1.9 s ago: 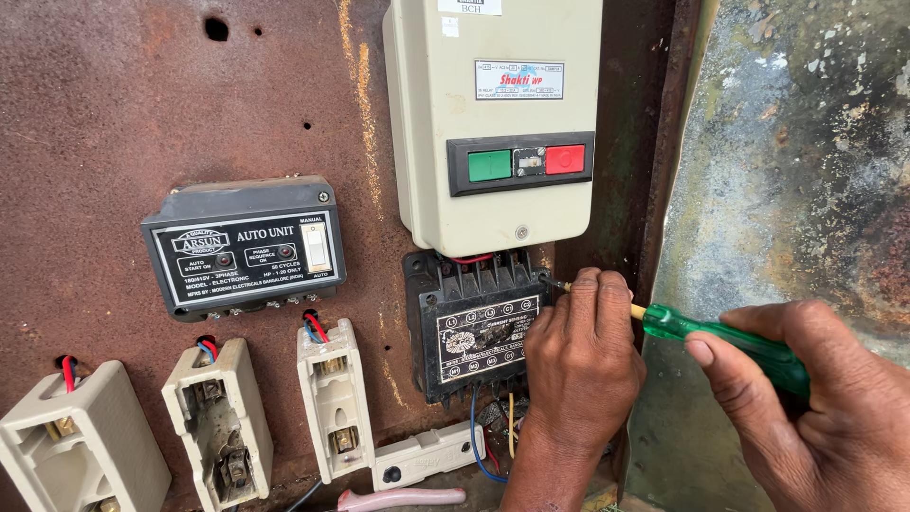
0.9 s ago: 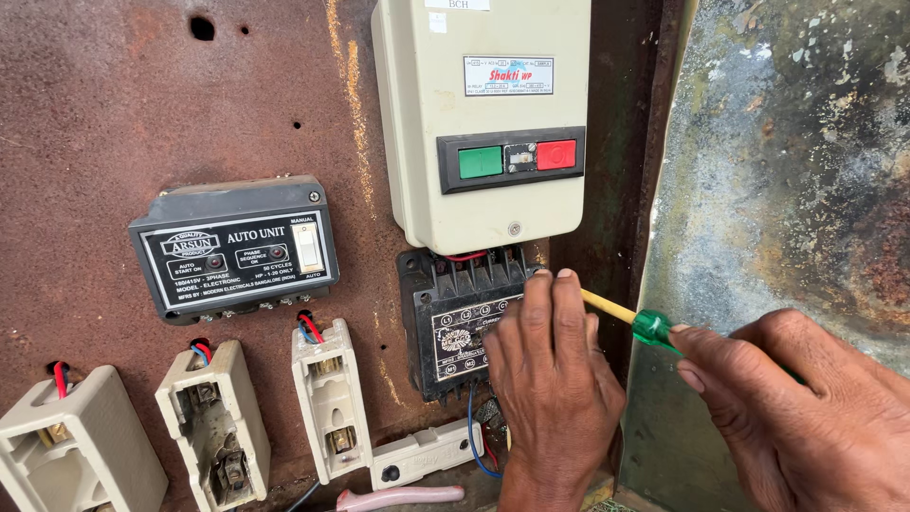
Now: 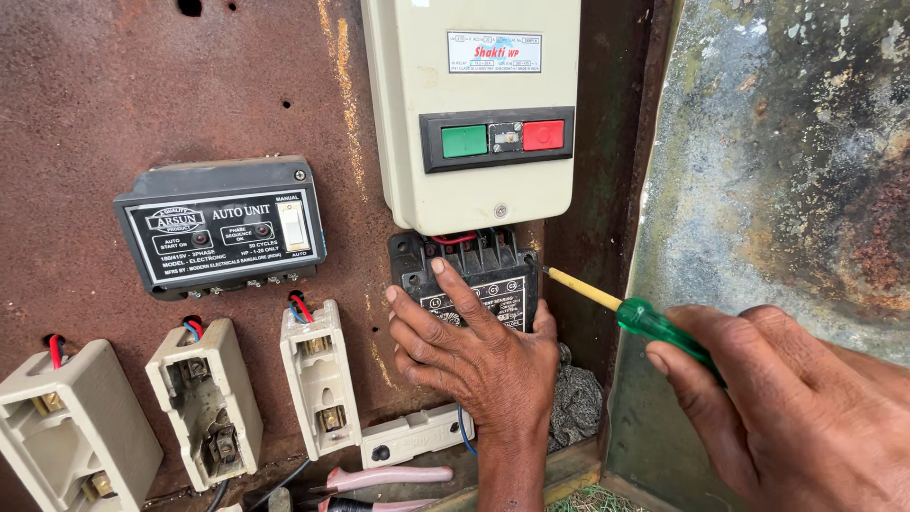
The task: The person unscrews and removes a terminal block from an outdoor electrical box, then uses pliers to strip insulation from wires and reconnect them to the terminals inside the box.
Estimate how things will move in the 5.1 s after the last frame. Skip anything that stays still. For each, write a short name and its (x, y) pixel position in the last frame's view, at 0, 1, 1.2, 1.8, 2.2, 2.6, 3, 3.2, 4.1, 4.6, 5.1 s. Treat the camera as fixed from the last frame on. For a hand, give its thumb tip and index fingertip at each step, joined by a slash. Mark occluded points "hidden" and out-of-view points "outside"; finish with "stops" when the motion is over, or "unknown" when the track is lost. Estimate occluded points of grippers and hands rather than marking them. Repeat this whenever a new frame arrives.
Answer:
green-handled screwdriver with yellow shaft: (638, 316) (634, 313) (638, 315) (641, 315) (639, 322) (645, 321) (650, 327) (645, 320) (644, 325) (639, 318) (637, 335)
left hand: (538, 311)/(433, 271) (541, 312)/(437, 275) (540, 312)/(436, 275) (540, 312)/(435, 278) (541, 314)/(436, 278) (542, 313)/(435, 275) (540, 311)/(435, 274) (540, 311)/(435, 274) (541, 310)/(437, 272) (541, 316)/(434, 283) (458, 402)/(390, 368)
right hand: (675, 376)/(676, 316) (672, 378)/(679, 311) (680, 384)/(676, 339) (665, 389)/(680, 301) (677, 367)/(685, 327) (669, 391)/(689, 325) (684, 373)/(691, 324) (660, 387)/(707, 305) (674, 379)/(687, 322) (655, 392)/(687, 303) (667, 385)/(671, 352)

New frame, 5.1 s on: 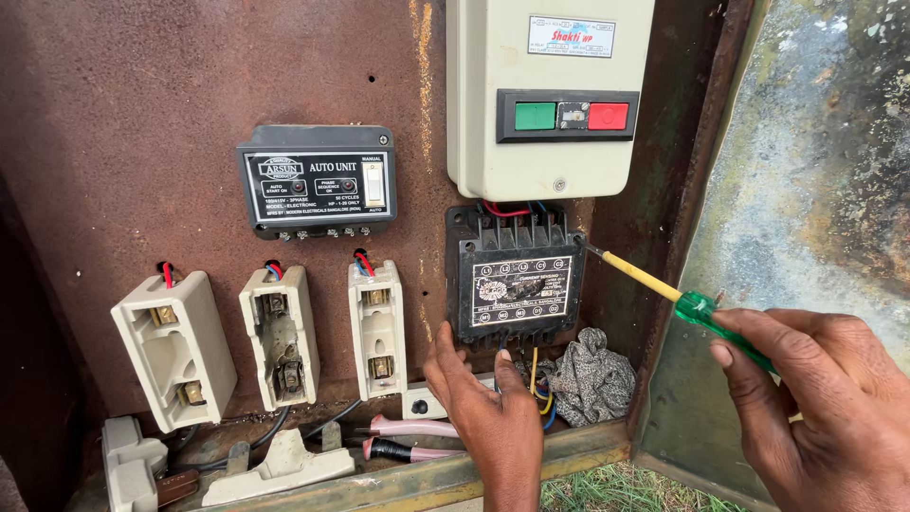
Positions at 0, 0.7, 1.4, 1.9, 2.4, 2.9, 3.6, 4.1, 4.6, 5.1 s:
green-handled screwdriver with yellow shaft: (692, 307) (577, 417) (542, 436) (529, 430) (533, 420) (536, 411) (529, 411) (521, 408) (553, 477) (572, 478)
left hand: (505, 363)/(443, 326) (490, 369)/(447, 334) (544, 417)/(529, 374) (543, 402)/(522, 370) (543, 389)/(514, 359) (533, 374)/(513, 353) (529, 376)/(512, 348) (523, 373)/(504, 348) (528, 388)/(499, 348) (526, 390)/(504, 350)
right hand: (720, 355)/(726, 325) (607, 452)/(616, 425) (551, 475)/(577, 474) (612, 473)/(576, 506) (600, 473)/(560, 498) (613, 449)/(572, 489) (660, 443)/(569, 477) (610, 457)/(558, 481) (594, 458)/(569, 479) (607, 495)/(552, 473)

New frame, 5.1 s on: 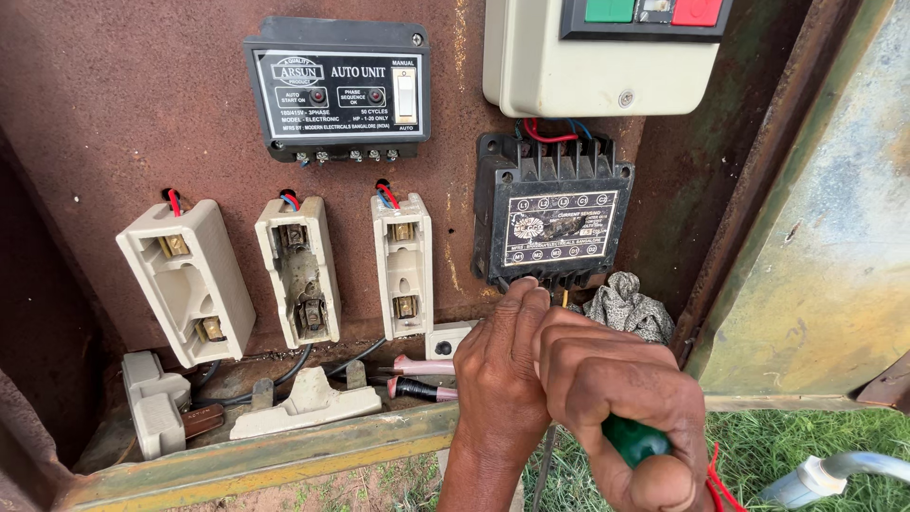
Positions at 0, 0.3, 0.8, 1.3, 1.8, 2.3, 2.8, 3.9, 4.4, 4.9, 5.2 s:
green-handled screwdriver with yellow shaft: (626, 434) (614, 451) (607, 413) (599, 372) (589, 392) (589, 394) (591, 390) hidden (581, 377) (574, 345) (615, 362)
left hand: (561, 336)/(538, 292) (560, 331)/(538, 292) (570, 327)/(550, 289) (564, 325)/(541, 304) (560, 361)/(563, 312) (566, 359)/(555, 307) (555, 347)/(552, 305) (561, 345)/(542, 314) (551, 317)/(542, 288) (545, 297)/(537, 282) (548, 307)/(533, 279)
right hand: (679, 456)/(596, 426) (674, 413)/(592, 445) (700, 365)/(636, 408) (636, 326)/(589, 384) (719, 466)/(635, 467) (651, 452)/(628, 421) (599, 437)/(622, 403) (623, 470)/(578, 460) (649, 394)/(573, 378) (697, 330)/(584, 353) (695, 333)/(593, 378)

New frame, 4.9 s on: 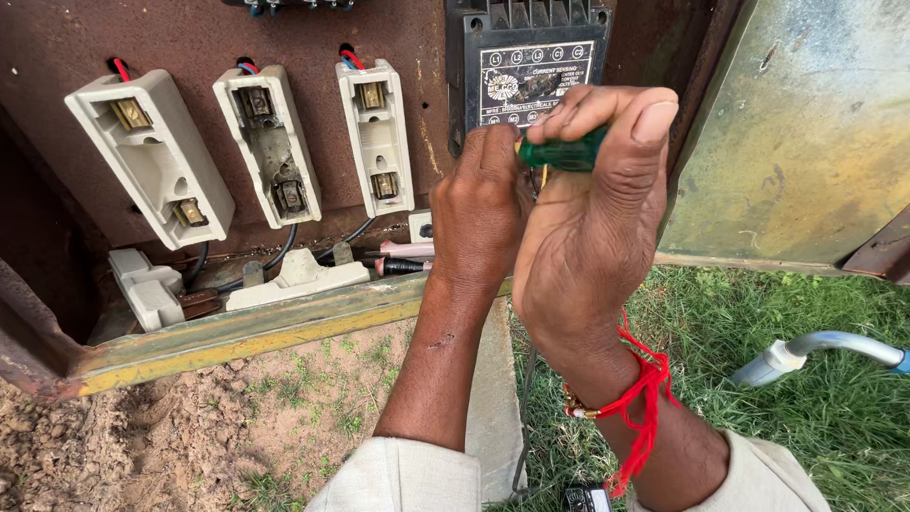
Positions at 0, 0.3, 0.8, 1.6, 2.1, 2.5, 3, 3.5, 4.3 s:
green-handled screwdriver with yellow shaft: (535, 151) (575, 168) (580, 212) (591, 266) (588, 278) (560, 249) (569, 212) stops
left hand: (519, 155)/(510, 137) (522, 167)/(507, 135) (550, 178)/(522, 140) (546, 181)/(517, 147) (551, 200)/(516, 147) (533, 222)/(526, 161) (532, 216)/(540, 159) (540, 184)/(520, 148) (535, 188)/(511, 148)
right hand: (651, 105)/(547, 168) (649, 110)/(557, 198) (627, 144)/(572, 233) (644, 189)/(584, 264) (635, 222)/(580, 275) (649, 297)/(575, 270) (719, 253)/(626, 245) (613, 217)/(558, 222) (618, 194)/(565, 229)

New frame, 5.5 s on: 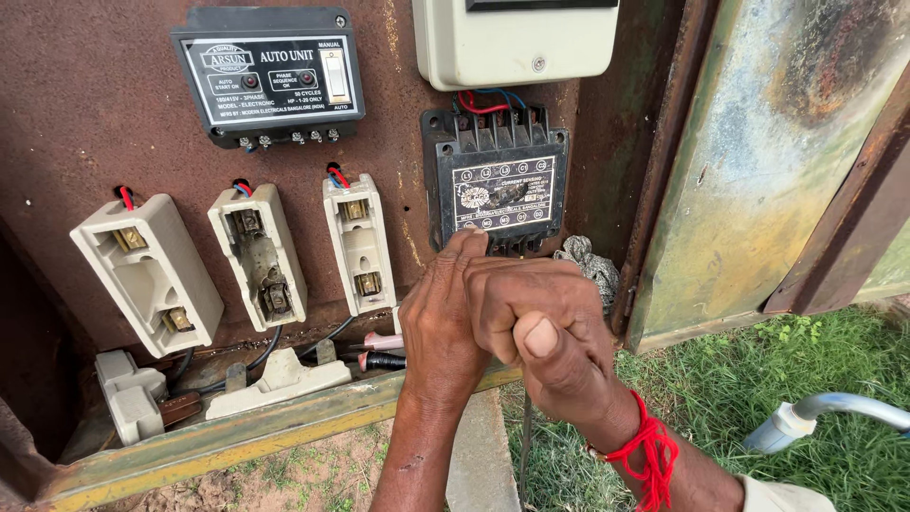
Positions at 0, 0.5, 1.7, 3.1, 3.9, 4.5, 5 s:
green-handled screwdriver with yellow shaft: hidden (544, 326) (511, 299) (507, 292) (533, 274) (690, 261) (569, 233)
left hand: (501, 290)/(474, 243) (488, 284)/(480, 247) (498, 282)/(487, 251) (488, 287)/(488, 241) (461, 271)/(418, 205) (454, 247)/(428, 210) (455, 246)/(435, 225)
right hand: (552, 314)/(523, 340) (511, 327)/(498, 332) (533, 354)/(553, 304) (548, 361)/(529, 302) (554, 302)/(585, 261) (702, 194)/(697, 180) (539, 209)/(546, 218)

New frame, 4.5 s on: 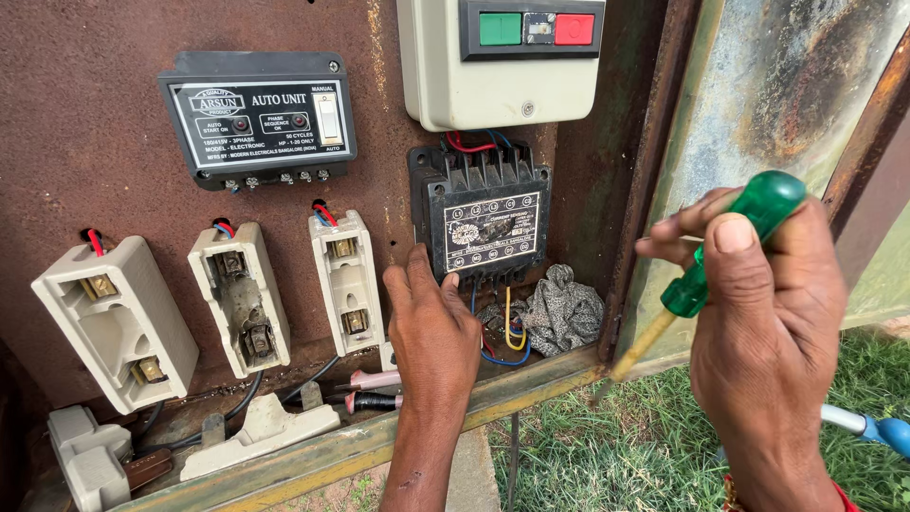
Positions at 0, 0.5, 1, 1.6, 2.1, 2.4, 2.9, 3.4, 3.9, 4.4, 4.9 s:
green-handled screwdriver with yellow shaft: (685, 296) (557, 266) (599, 294) (637, 360) (640, 368) (644, 377) (642, 385) (634, 391) (737, 308) (751, 266) (642, 348)
black terminal block cover with label: (489, 228) (491, 229) (507, 256) (534, 349) (535, 353) (541, 349) (548, 349) (536, 361) (571, 277) (589, 262) (531, 323)
left hand: (447, 283)/(421, 248) (448, 283)/(428, 262) (452, 305)/(443, 288) (490, 391)/(447, 355) (508, 402)/(456, 360) (516, 400)/(462, 357) (511, 399)/(475, 361) (504, 415)/(474, 376) (532, 355)/(480, 261) (489, 337)/(477, 250) (479, 389)/(480, 329)
right hand: (693, 235)/(684, 221) (528, 244)/(534, 252) (558, 282)/(565, 290) (592, 350)/(607, 331) (596, 368)/(606, 344) (595, 375)/(612, 340) (608, 388)/(631, 349) (596, 383)/(602, 360) (675, 317)/(681, 266) (677, 282)/(669, 236) (611, 357)/(611, 304)

